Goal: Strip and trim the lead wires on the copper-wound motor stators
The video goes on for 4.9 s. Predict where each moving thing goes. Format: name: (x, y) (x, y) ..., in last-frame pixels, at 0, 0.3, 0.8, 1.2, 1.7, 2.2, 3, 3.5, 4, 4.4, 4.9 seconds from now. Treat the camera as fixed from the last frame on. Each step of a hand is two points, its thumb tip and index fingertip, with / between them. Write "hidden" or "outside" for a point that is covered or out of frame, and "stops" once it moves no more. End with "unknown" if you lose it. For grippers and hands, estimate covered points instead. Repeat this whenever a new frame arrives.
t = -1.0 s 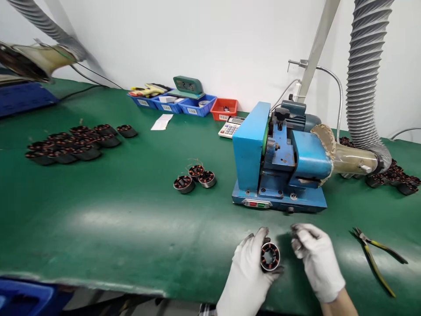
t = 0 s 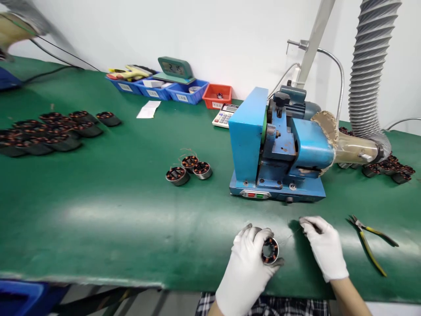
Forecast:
copper-wound motor stator: (269, 250) (279, 265) (276, 253) (278, 248) (279, 249) (274, 254) (282, 263) (277, 262) (275, 252) (281, 255) (301, 256)
yellow-handled wire cutters: (367, 235) (367, 235) (367, 235) (367, 235) (367, 235) (367, 235) (367, 235) (367, 235) (367, 235) (363, 231) (344, 291)
left hand: (276, 260)/(271, 237) (301, 290)/(277, 223) (282, 264)/(281, 222) (279, 253)/(283, 254) (276, 252)/(283, 251) (277, 269)/(277, 234) (279, 265)/(287, 239) (280, 280)/(299, 271) (276, 269)/(283, 241) (286, 261)/(290, 235) (299, 258)/(305, 261)
right hand: (301, 226)/(296, 226) (289, 270)/(276, 246) (295, 259)/(280, 247) (293, 247)/(293, 256) (292, 254)/(282, 252) (296, 246)/(283, 246) (297, 251)/(289, 249) (298, 247)/(293, 254) unknown

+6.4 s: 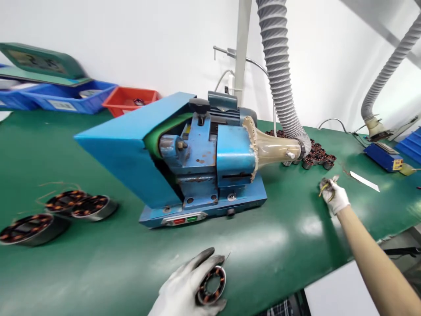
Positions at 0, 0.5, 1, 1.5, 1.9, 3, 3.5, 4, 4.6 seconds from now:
copper-wound motor stator: (211, 285) (221, 280) (223, 306) outside outside outside outside outside outside
yellow-handled wire cutters: (324, 188) (308, 233) (301, 245) (301, 245) (301, 245) (275, 297) (276, 314) (273, 307) (268, 299)
left hand: (208, 299)/(219, 263) (236, 290)/(229, 252) (223, 305)/(241, 268) (255, 299)/(249, 265) outside/(244, 277) outside outside outside outside/(226, 286)
right hand: (329, 174)/(323, 176) (307, 233)/(304, 216) (224, 304)/(223, 306) (247, 272)/(247, 270) (240, 270)/(241, 271) outside/(248, 293) outside unknown

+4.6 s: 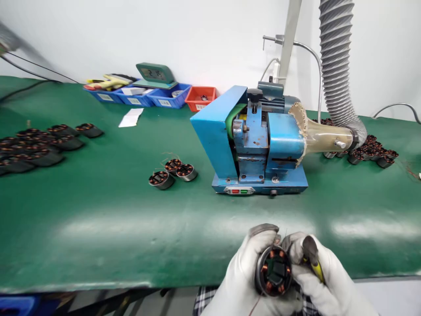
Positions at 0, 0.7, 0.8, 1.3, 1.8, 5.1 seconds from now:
copper-wound motor stator: (274, 271) (274, 278) (272, 283) (264, 289) (262, 293) hidden
copper-wound motor stator: (161, 180) (161, 180) (161, 180) (161, 180) (161, 180) (196, 223)
yellow-handled wire cutters: (314, 261) (327, 225) (346, 204) (308, 258) (311, 260) (321, 226)
left hand: (287, 280)/(277, 240) (280, 262)/(277, 251) (275, 267)/(274, 257) (270, 255)/(276, 261) (274, 254)/(285, 272) (199, 231)/(206, 220)
right hand: (298, 269)/(290, 268) (311, 223)/(308, 228) (326, 206)/(319, 208) (297, 265)/(278, 237) (297, 259)/(302, 270) (284, 233)/(280, 226)

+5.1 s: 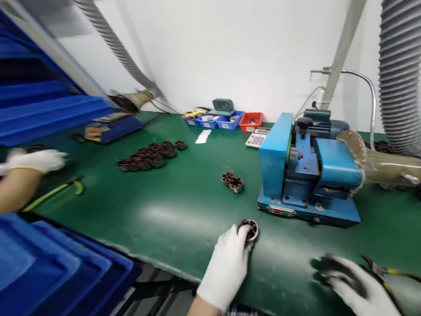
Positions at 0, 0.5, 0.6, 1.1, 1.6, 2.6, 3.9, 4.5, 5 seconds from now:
copper-wound motor stator: (249, 231) (304, 259) (302, 262) (300, 259) (297, 257) (294, 260) (311, 268) (309, 255) (306, 262)
left hand: (246, 239)/(251, 229) (302, 274)/(292, 231) (304, 278)/(292, 234) (306, 285)/(294, 233) (308, 282)/(293, 232) (311, 283)/(296, 238) (322, 301)/(315, 242) (309, 276)/(314, 278) (305, 288)/(304, 247)
right hand: (334, 269)/(326, 258) (311, 244)/(313, 249) (338, 235)/(335, 240) (305, 251)/(305, 255) (304, 254)/(303, 262) (326, 232)/(324, 235) (324, 293)/(304, 256) (361, 258)/(362, 270) (318, 274)/(310, 264)

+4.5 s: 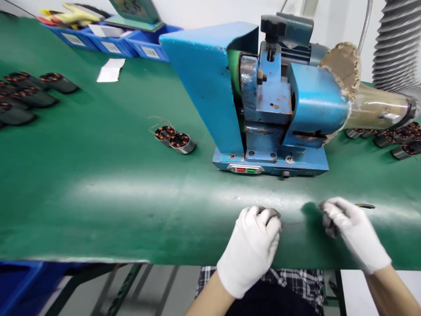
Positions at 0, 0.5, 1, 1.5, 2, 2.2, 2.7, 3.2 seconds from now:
copper-wound motor stator: (271, 223) (262, 226) (270, 243) (274, 253) (266, 265) (270, 235) (264, 230) (278, 229)
yellow-handled wire cutters: (359, 211) (359, 211) (359, 211) (359, 211) (359, 211) (359, 211) (359, 211) (351, 220)
left hand: (273, 231)/(278, 230) (269, 240)/(269, 206) (270, 262)/(285, 249) (267, 254)/(284, 228) (275, 280)/(289, 263) (262, 235)/(287, 226) (267, 245)/(272, 219) (280, 230)/(285, 232)
right hand: (322, 205)/(321, 214) (282, 227)/(274, 220) (291, 238)/(290, 253) (294, 242)/(289, 244) (294, 232)/(289, 247) (284, 223)/(284, 236) (330, 212)/(316, 216) (343, 224)/(354, 219)

